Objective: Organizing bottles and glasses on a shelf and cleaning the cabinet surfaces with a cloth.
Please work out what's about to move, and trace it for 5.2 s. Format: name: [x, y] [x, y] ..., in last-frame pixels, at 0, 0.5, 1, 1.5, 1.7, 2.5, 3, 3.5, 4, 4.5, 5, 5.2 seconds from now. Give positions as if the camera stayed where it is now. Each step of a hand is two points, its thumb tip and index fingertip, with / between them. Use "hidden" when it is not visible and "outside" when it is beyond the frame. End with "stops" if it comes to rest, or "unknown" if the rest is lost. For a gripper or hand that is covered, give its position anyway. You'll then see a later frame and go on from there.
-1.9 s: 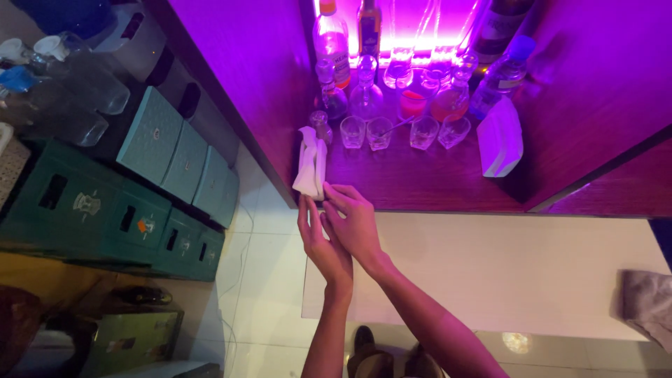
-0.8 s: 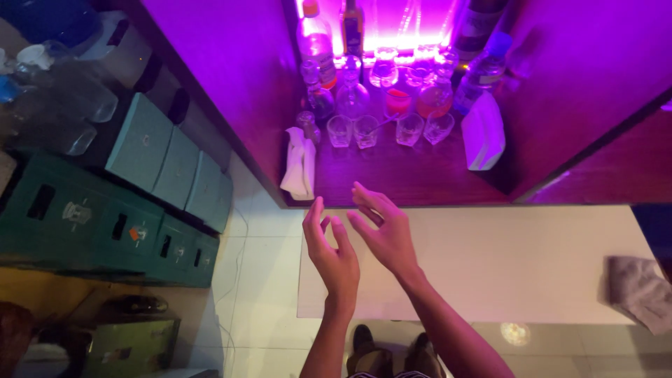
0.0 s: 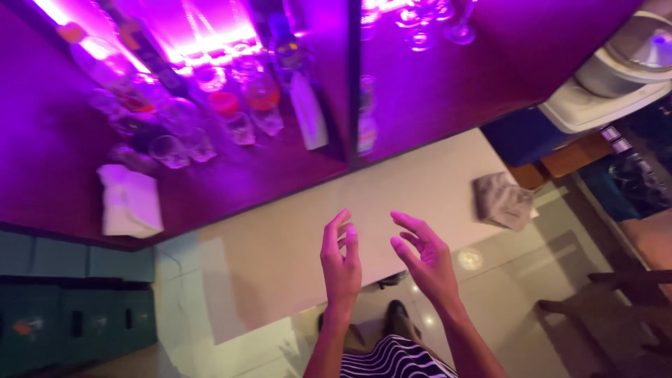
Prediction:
grey folded cleaning cloth: [503, 202] [503, 202] [503, 202] [527, 215] [508, 210] [520, 224] [529, 218] [511, 230] [509, 223] [501, 222] [486, 216] [458, 217]
left hand: [351, 228]/[346, 212] [452, 245]/[442, 228] [478, 241]/[467, 221] [552, 233]/[551, 210] [562, 222]/[541, 195] [567, 232]/[561, 222] [557, 204]/[545, 183] [555, 246]/[554, 227] [546, 229]/[533, 206] [533, 224]/[526, 204] [505, 223]/[503, 203] [470, 224]/[470, 205]
right hand: [392, 241]/[395, 212] [487, 251]/[486, 227] [533, 241]/[538, 220] [573, 222]/[570, 210] [549, 198]/[546, 184] [559, 208]/[561, 195] [554, 178]/[549, 169] [557, 224]/[553, 206] [547, 224]/[541, 201] [540, 219]/[535, 200] [509, 217]/[511, 197] [475, 219]/[479, 199]

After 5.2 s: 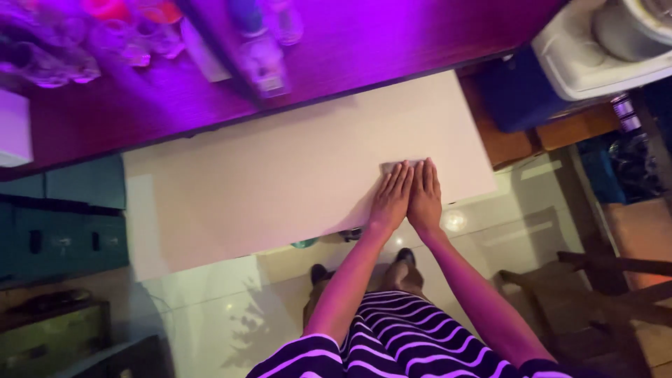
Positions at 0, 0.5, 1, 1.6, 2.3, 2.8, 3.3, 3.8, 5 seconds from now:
grey folded cleaning cloth: [407, 178] [290, 152] [239, 200] [331, 184] [193, 161] [130, 174] [104, 218] [129, 246] [300, 208]
left hand: [406, 190]/[410, 168] [288, 165]/[291, 141] [254, 217]/[241, 194] [334, 195]/[330, 171] [194, 172]/[188, 149] [136, 185]/[124, 163] [123, 235]/[100, 214] [151, 258]/[127, 240] [312, 221]/[302, 200]
right hand: [412, 185]/[420, 162] [296, 159]/[299, 133] [248, 205]/[240, 184] [340, 194]/[340, 167] [203, 170]/[202, 145] [138, 180]/[133, 154] [107, 230]/[95, 205] [134, 256]/[126, 231] [311, 217]/[311, 193]

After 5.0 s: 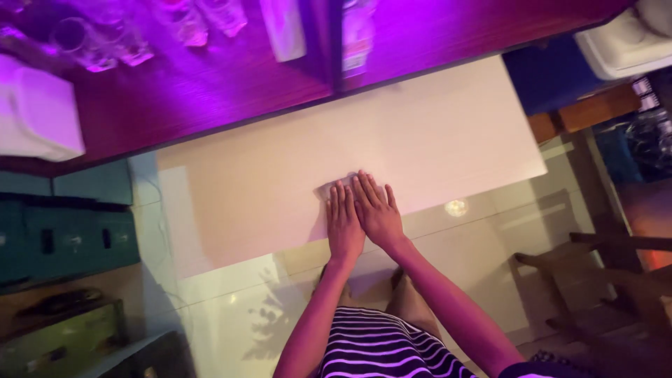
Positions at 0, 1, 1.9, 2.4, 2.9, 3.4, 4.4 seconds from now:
grey folded cleaning cloth: [344, 195] [483, 188] [548, 169] [550, 168] [546, 172] [533, 186] [523, 196]
left hand: [357, 208]/[346, 187] [486, 204]/[482, 181] [562, 182]/[553, 164] [554, 178]/[542, 162] [543, 188]/[541, 169] [528, 202]/[525, 184] [523, 207]/[515, 187]
right hand: [358, 204]/[357, 178] [499, 202]/[495, 181] [556, 172]/[554, 150] [572, 174]/[563, 157] [558, 185]/[562, 171] [538, 201]/[543, 177] [533, 201]/[532, 181]

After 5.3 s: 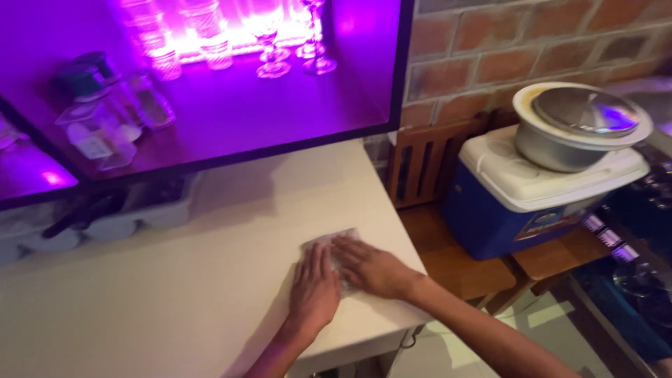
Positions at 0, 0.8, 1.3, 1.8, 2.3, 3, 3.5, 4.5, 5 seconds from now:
grey folded cleaning cloth: [332, 255] [337, 217] [385, 241] [402, 250] [388, 251] [439, 250] [449, 243] [1, 249] outside
left hand: [337, 273]/[323, 245] [342, 227]/[334, 206] [381, 260]/[376, 228] [405, 325]/[393, 239] [343, 292]/[378, 244] [390, 282]/[377, 256] [469, 275]/[410, 250] outside outside
right hand: [344, 274]/[335, 246] [345, 228]/[350, 206] [387, 258]/[397, 227] [415, 277]/[415, 228] [414, 294]/[403, 222] [483, 237]/[475, 169] [542, 311]/[521, 198] [52, 280]/[104, 205] [51, 289]/[80, 223]

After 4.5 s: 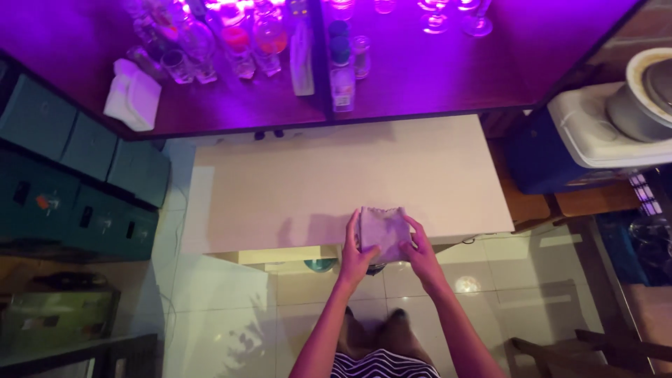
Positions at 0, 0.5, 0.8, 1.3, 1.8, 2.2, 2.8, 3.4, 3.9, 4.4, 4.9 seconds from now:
grey folded cleaning cloth: [384, 232] [349, 223] [343, 219] [284, 218] [235, 216] [213, 222] [194, 232] [251, 259] [301, 263] [311, 263] [338, 273]
left hand: [379, 248]/[357, 210] [345, 236]/[334, 214] [344, 238]/[343, 219] [286, 237]/[284, 218] [232, 234]/[234, 216] [211, 242]/[209, 225] [202, 248]/[196, 235] [243, 271]/[246, 260] [294, 277]/[291, 262] [305, 284]/[299, 257] [329, 286]/[326, 266]
right hand: [400, 244]/[404, 216] [371, 237]/[374, 211] [357, 239]/[357, 217] [294, 238]/[295, 216] [246, 233]/[247, 213] [227, 239]/[226, 219] [207, 241]/[200, 225] [268, 259]/[279, 242] [319, 265]/[331, 243] [332, 268]/[326, 255] [355, 280]/[353, 264]

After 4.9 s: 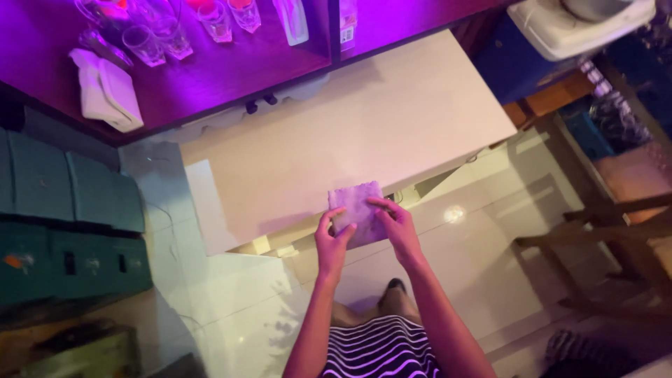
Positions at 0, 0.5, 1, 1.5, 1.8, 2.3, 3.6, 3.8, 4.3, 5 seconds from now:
grey folded cleaning cloth: [358, 212] [396, 228] [380, 227] [358, 230] [347, 230] [341, 232] [337, 237] [339, 237] [354, 243] [380, 232]
left hand: [355, 227]/[345, 209] [406, 249]/[386, 226] [378, 239]/[369, 218] [361, 241]/[347, 219] [343, 235]/[335, 227] [335, 232]/[330, 227] [337, 239]/[328, 230] [338, 239]/[331, 231] [350, 248]/[347, 243] [377, 243]/[374, 232]
right hand: [376, 213]/[369, 200] [404, 248]/[401, 204] [388, 239]/[387, 222] [365, 239]/[367, 229] [352, 234]/[354, 224] [343, 241]/[338, 219] [343, 240]/[340, 229] [347, 239]/[343, 231] [358, 247]/[361, 232] [386, 234]/[385, 223]

